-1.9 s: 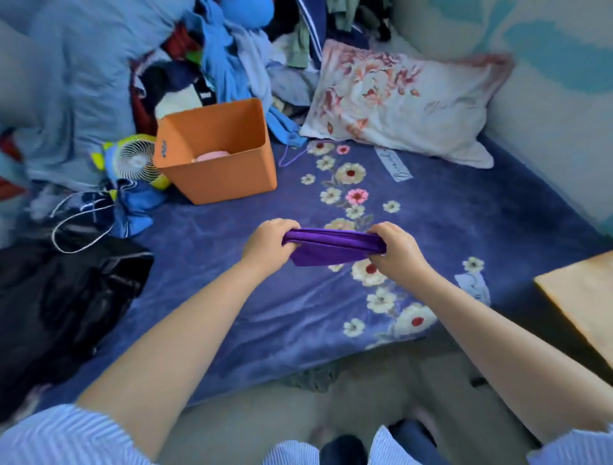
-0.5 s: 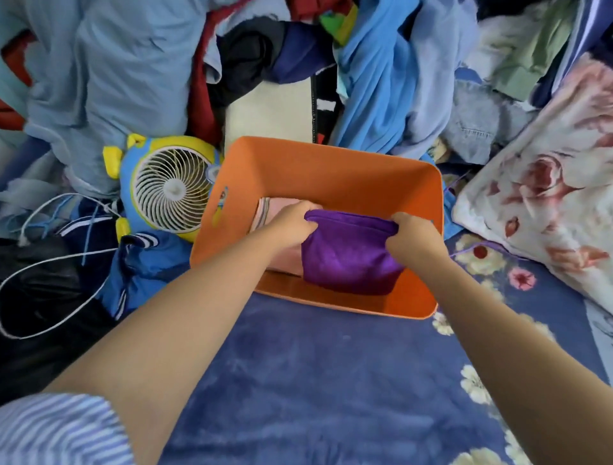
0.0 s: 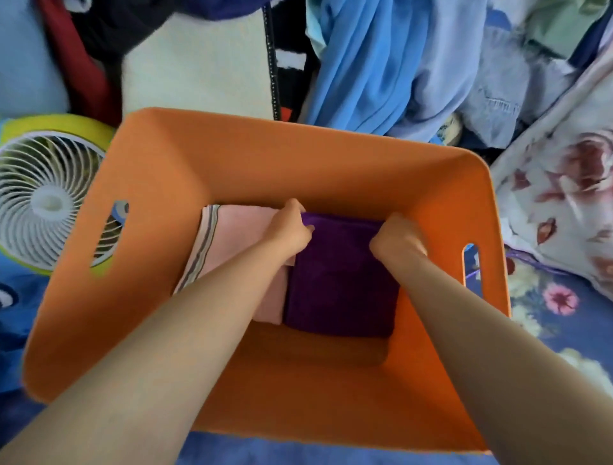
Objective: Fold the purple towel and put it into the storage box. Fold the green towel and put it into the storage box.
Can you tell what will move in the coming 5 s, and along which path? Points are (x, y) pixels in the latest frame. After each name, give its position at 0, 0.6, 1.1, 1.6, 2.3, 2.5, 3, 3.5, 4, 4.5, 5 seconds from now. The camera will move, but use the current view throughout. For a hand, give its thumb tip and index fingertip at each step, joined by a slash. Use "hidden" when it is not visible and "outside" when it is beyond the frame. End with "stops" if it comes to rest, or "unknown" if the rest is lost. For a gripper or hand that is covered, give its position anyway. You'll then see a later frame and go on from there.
left hand: (311, 223)/(300, 212) (306, 251)/(296, 214) (299, 244)/(300, 220) unknown
right hand: (388, 239)/(394, 226) (328, 275)/(336, 244) (341, 274)/(339, 239) unknown

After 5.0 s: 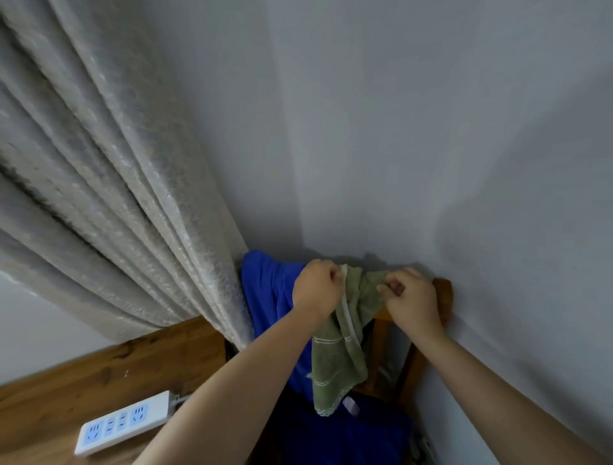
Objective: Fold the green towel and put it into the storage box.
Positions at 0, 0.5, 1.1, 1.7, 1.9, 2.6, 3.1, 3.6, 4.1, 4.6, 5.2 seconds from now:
green towel: (343, 336) (262, 365) hidden outside outside outside outside outside outside outside outside
left hand: (336, 265)/(335, 278) (128, 293)/(127, 326) unknown
right hand: (379, 286)/(384, 288) (252, 258)/(260, 240) outside outside outside outside outside outside outside outside outside

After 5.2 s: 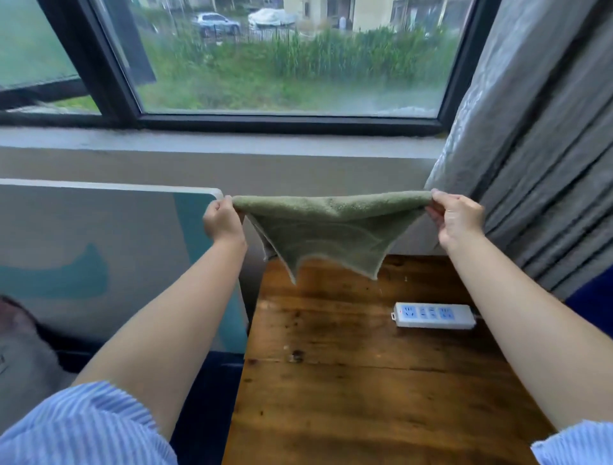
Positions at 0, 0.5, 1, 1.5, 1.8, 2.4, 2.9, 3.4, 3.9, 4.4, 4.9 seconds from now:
green towel: (328, 230) (322, 372) (323, 447) (330, 464) (331, 462) (332, 452) (337, 442) (336, 443) (335, 441) (325, 366) (328, 383)
left hand: (227, 197)/(234, 205) (255, 397)/(238, 409) outside (263, 412)/(259, 410) (271, 361)/(273, 355) (262, 359)/(265, 358) (278, 339)/(280, 344) (284, 344)/(279, 349) (269, 343)/(266, 342) (220, 283)/(228, 268) (165, 296)/(176, 288)
right hand: (427, 192)/(440, 196) (420, 421)/(420, 416) outside (397, 435)/(393, 440) (388, 378)/(380, 363) (385, 371)/(383, 373) (406, 352)/(400, 359) (390, 359)/(390, 357) (406, 363)/(411, 360) (469, 314)/(462, 309) (493, 305)/(486, 293)

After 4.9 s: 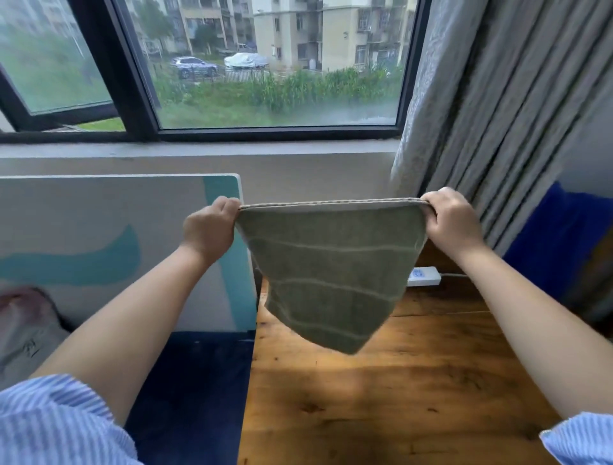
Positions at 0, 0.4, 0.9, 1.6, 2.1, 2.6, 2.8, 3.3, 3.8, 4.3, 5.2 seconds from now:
green towel: (332, 268) (329, 305) (325, 240) (328, 357) (331, 375) (332, 378) (332, 378) (332, 378) (332, 375) (333, 383) (336, 415)
left hand: (225, 216)/(230, 215) (239, 236)/(245, 236) (241, 244)/(242, 245) (249, 432)/(262, 419) (256, 460)/(261, 450) (304, 333)/(302, 318) (313, 326)/(307, 310) (292, 309)/(284, 300) (284, 305)/(283, 303) (265, 341)/(269, 341) (246, 458)/outside
right hand: (425, 204)/(424, 206) (404, 232)/(402, 231) (405, 230)/(401, 231) (439, 457)/(423, 445) (412, 455)/(410, 456) (333, 339)/(328, 324) (321, 324)/(320, 310) (358, 301)/(360, 294) (374, 304)/(374, 303) (395, 331)/(391, 328) (425, 454)/(420, 451)

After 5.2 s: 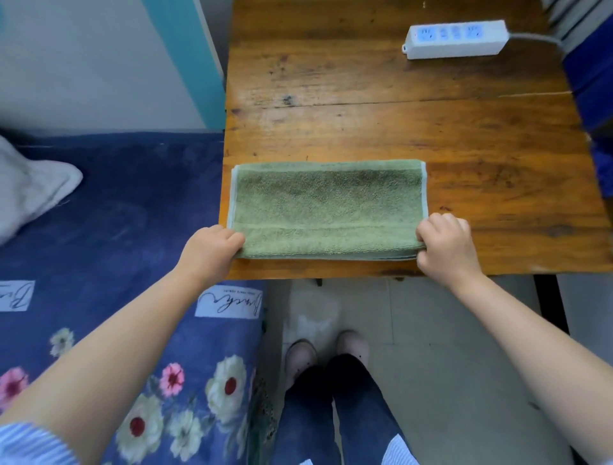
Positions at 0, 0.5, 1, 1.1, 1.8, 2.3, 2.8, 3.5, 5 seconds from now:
green towel: (329, 211) (328, 214) (324, 208) (324, 208) (324, 208) (324, 208) (333, 201) (418, 181) (411, 191)
left hand: (221, 250)/(223, 259) (218, 263)/(226, 264) (299, 189)/(296, 165) (301, 187)/(292, 167) (268, 172)/(258, 151) (350, 233)/(344, 202) (364, 188)/(358, 169) (434, 107)/(445, 103) (372, 187)/(363, 189)
right hand: (433, 248)/(426, 246) (424, 269)/(417, 265) (323, 194)/(322, 169) (315, 197)/(314, 170) (402, 172)/(415, 150) (395, 241)/(420, 225) (402, 235)/(417, 231) (479, 150)/(483, 152) (440, 210)/(435, 216)

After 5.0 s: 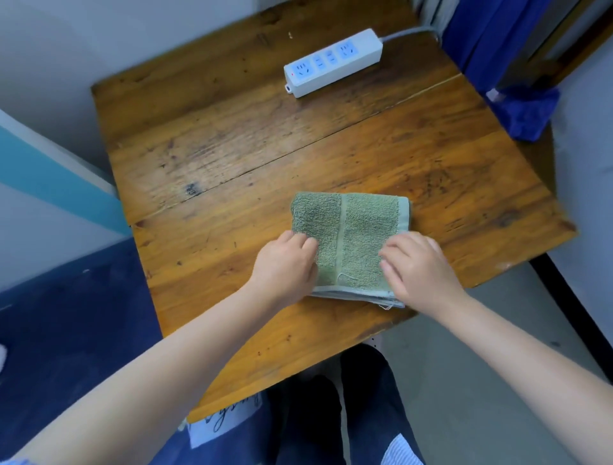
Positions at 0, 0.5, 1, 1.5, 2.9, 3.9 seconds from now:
left hand: (308, 262)/(301, 265) (333, 232)/(319, 214) (307, 256)/(277, 244) (302, 281)/(294, 284) unknown
right hand: (385, 262)/(384, 263) (365, 223)/(361, 194) (337, 203)/(334, 177) (309, 224)/(289, 217) unknown

